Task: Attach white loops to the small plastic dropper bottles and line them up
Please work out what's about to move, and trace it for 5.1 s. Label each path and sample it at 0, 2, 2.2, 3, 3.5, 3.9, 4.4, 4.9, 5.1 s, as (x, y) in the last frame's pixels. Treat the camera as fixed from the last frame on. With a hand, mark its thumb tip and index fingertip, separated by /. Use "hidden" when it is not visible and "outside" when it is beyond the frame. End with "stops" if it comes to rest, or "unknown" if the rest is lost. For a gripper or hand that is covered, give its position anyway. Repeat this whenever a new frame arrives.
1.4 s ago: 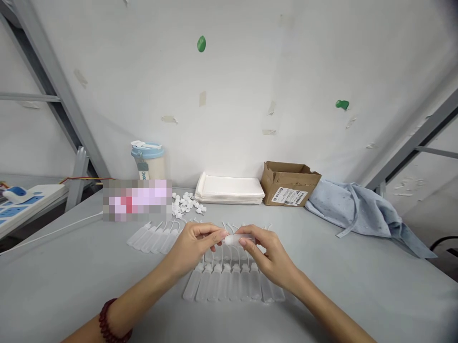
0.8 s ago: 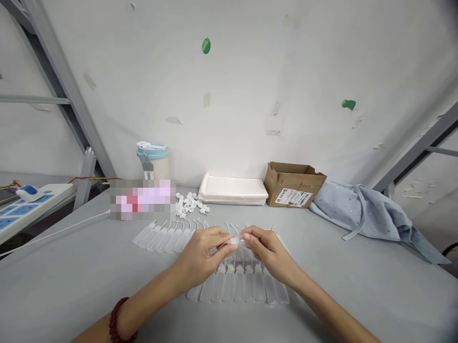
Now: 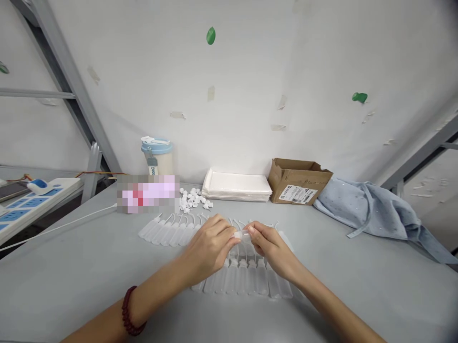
small translucent dropper bottle with white cap: (245, 233) (272, 207) (275, 211) stops
small translucent dropper bottle: (285, 287) (285, 287) (285, 287) (298, 274) (250, 217) (244, 233) (249, 233) (257, 237) (258, 236)
small white plastic cap: hidden (209, 202) (212, 204) (220, 211) (234, 210) (236, 216) (240, 225) (248, 233) (248, 234)
left hand: (237, 238)/(238, 243) (208, 206)/(203, 214) (213, 204)/(207, 210) (224, 213)/(217, 218) (235, 208)/(234, 212) (239, 214)/(237, 217) (243, 221)/(241, 229) (248, 231)/(248, 233) (248, 235)/(250, 235)
right hand: (248, 225)/(247, 241) (279, 207)/(274, 207) (282, 208)/(277, 208) (296, 276)/(295, 278) (248, 224)/(245, 215) (238, 236)/(239, 229) (239, 234)/(247, 233) (244, 233)/(251, 235) (244, 231)/(252, 231)

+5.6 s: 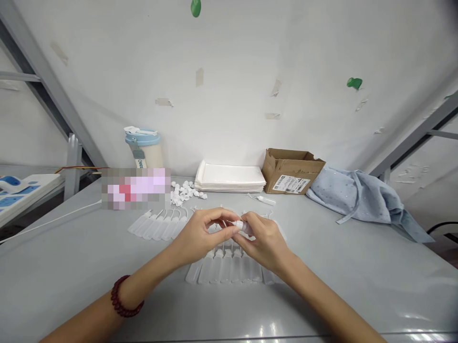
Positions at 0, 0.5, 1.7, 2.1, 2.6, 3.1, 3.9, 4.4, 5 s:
small translucent dropper bottle: (246, 228) (247, 233) (243, 237) (243, 235) (243, 240) (244, 238) (240, 224) (242, 223) (242, 220)
small white plastic cap: (239, 225) (240, 231) (235, 233) (236, 231) (234, 237) (236, 234) (229, 221) stops
left hand: (238, 227)/(242, 224) (237, 233)/(241, 232) (236, 236)/(237, 239) (237, 227)/(232, 242) (237, 239)/(240, 241) (236, 236)/(239, 240) (231, 220)/(228, 228) (232, 225)/(234, 226) (230, 217)/(232, 226)
right hand: (237, 229)/(241, 232) (239, 238)/(236, 230) (235, 242)/(234, 233) (234, 238)/(232, 236) (232, 242)/(227, 233) (231, 242)/(225, 227) (231, 227)/(230, 227) (237, 215)/(242, 231) (234, 223)/(230, 221)

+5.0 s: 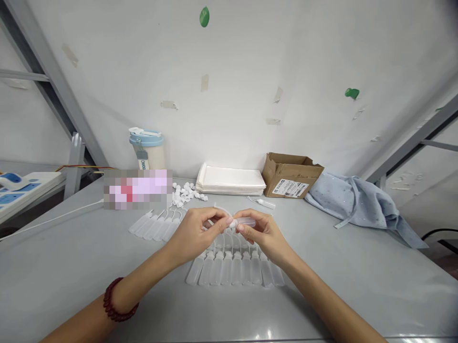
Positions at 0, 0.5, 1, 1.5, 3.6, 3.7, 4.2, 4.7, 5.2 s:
small translucent dropper bottle: (243, 222) (247, 222) (259, 198) (272, 200) (270, 206) stops
small translucent dropper bottle: (281, 233) (281, 233) (281, 233) (281, 233) (283, 221) (282, 207) (258, 222) (256, 230) (255, 234)
small white plastic cap: (233, 222) (235, 223) (251, 195) (263, 198) (263, 203) stops
small white plastic cap: (205, 198) (205, 198) (206, 197) (207, 197) (216, 203) (219, 207) (235, 216) (240, 225) (241, 232)
left hand: (232, 218)/(233, 227) (232, 225)/(234, 235) (212, 207)/(217, 204) (202, 200)/(210, 203) (219, 205)/(217, 200) (223, 208)/(220, 204) (239, 218)/(241, 215) (241, 226)/(245, 225) (241, 235)/(246, 234)
right hand: (236, 225)/(232, 222) (239, 220)/(237, 227) (254, 202)/(250, 201) (270, 200)/(266, 195) (275, 215)/(274, 217) (271, 208)/(268, 207) (253, 211)/(245, 221) (247, 219)/(244, 234) (242, 227)/(253, 240)

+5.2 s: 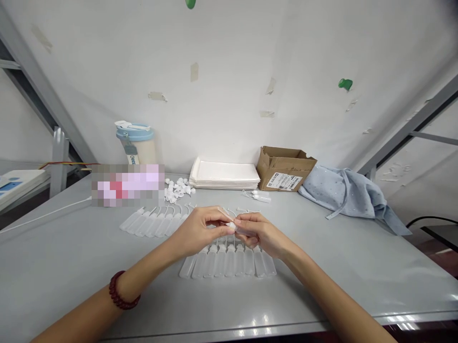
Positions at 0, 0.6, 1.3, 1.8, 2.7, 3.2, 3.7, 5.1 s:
small translucent dropper bottle: (242, 227) (243, 228) (244, 230) (245, 227) (242, 216) (241, 213) (239, 220) (268, 205)
small white plastic cap: (232, 226) (232, 225) (234, 227) (235, 225) (233, 216) (231, 214) (231, 221) (260, 202)
left hand: (233, 228)/(239, 228) (233, 229)/(237, 226) (234, 227)/(238, 227) (235, 227)/(238, 227) (230, 218)/(231, 223) (232, 216)/(233, 219) (230, 224)/(233, 228) (199, 190)/(201, 189)
right hand: (234, 221)/(245, 233) (234, 220)/(245, 230) (234, 220)/(246, 231) (235, 216)/(247, 229) (238, 213)/(234, 217) (242, 215)/(236, 211) (242, 212)/(241, 223) (266, 208)/(263, 207)

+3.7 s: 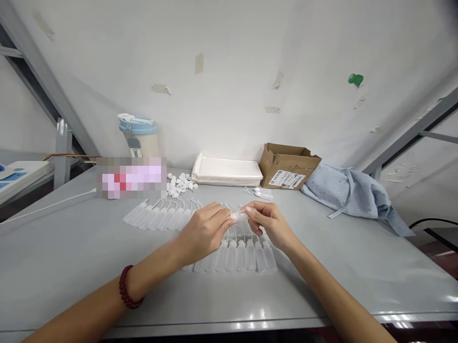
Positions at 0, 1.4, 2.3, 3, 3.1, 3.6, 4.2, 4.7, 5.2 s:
small translucent dropper bottle: (243, 215) (271, 202) (268, 200) stops
small translucent dropper bottle: hidden (268, 225) (272, 221) (245, 214) (244, 214) (242, 214) (245, 215) (247, 218) (248, 220)
small white plastic cap: (235, 216) (263, 199) stops
small white plastic cap: hidden (199, 185) (204, 192) (233, 210) (233, 210) (230, 210) (235, 213) (236, 215) (237, 217)
left hand: (233, 220)/(236, 223) (202, 185)/(203, 184) (205, 189)/(207, 191) (229, 206)/(230, 205) (228, 206)/(228, 204) (226, 206)/(227, 205) (236, 209)/(234, 219) (232, 216)/(238, 218) (238, 217)/(238, 224)
right hand: (246, 208)/(244, 219) (268, 205)/(266, 204) (269, 217)/(272, 221) (242, 211)/(234, 213) (240, 212)/(233, 213) (239, 218)/(234, 210) (242, 220)/(238, 210) (238, 218)/(238, 210) (240, 221)/(243, 216)

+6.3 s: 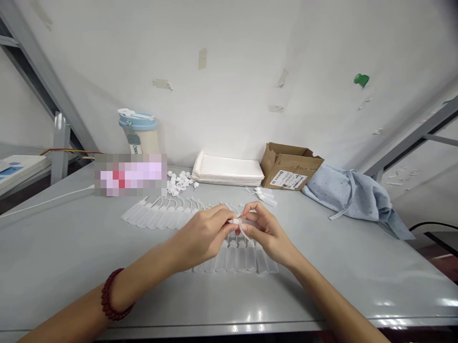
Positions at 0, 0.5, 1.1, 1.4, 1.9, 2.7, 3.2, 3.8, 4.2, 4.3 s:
small translucent dropper bottle: (248, 224) (253, 221) (256, 223) (254, 219) (277, 200) (276, 202) (271, 207) stops
small translucent dropper bottle: (261, 224) (261, 224) (261, 224) (261, 224) (261, 224) (261, 224) (262, 221) (265, 203) (251, 217) (249, 220)
small white plastic cap: (236, 221) (241, 221) (244, 221) (244, 218) (269, 197) (269, 199) (263, 202) stops
small white plastic cap: (196, 185) (196, 185) (196, 185) (196, 185) (199, 187) (201, 189) (201, 191) (217, 203) (231, 210) (231, 210)
left hand: (235, 223)/(238, 228) (236, 213)/(236, 224) (239, 224)/(236, 234) (230, 213)/(231, 216) (204, 187)/(207, 190) (200, 190)/(202, 193) (206, 192)/(204, 190) (223, 201)/(219, 200) (237, 210)/(235, 207) (237, 211)/(237, 208)
right hand: (241, 222)/(245, 218) (238, 225)/(242, 216) (240, 223)/(243, 216) (247, 211)/(249, 212) (270, 202)/(270, 197) (274, 201)/(272, 200) (259, 218)/(264, 221) (265, 197)/(262, 196) (250, 207)/(244, 213) (247, 210)/(241, 217)

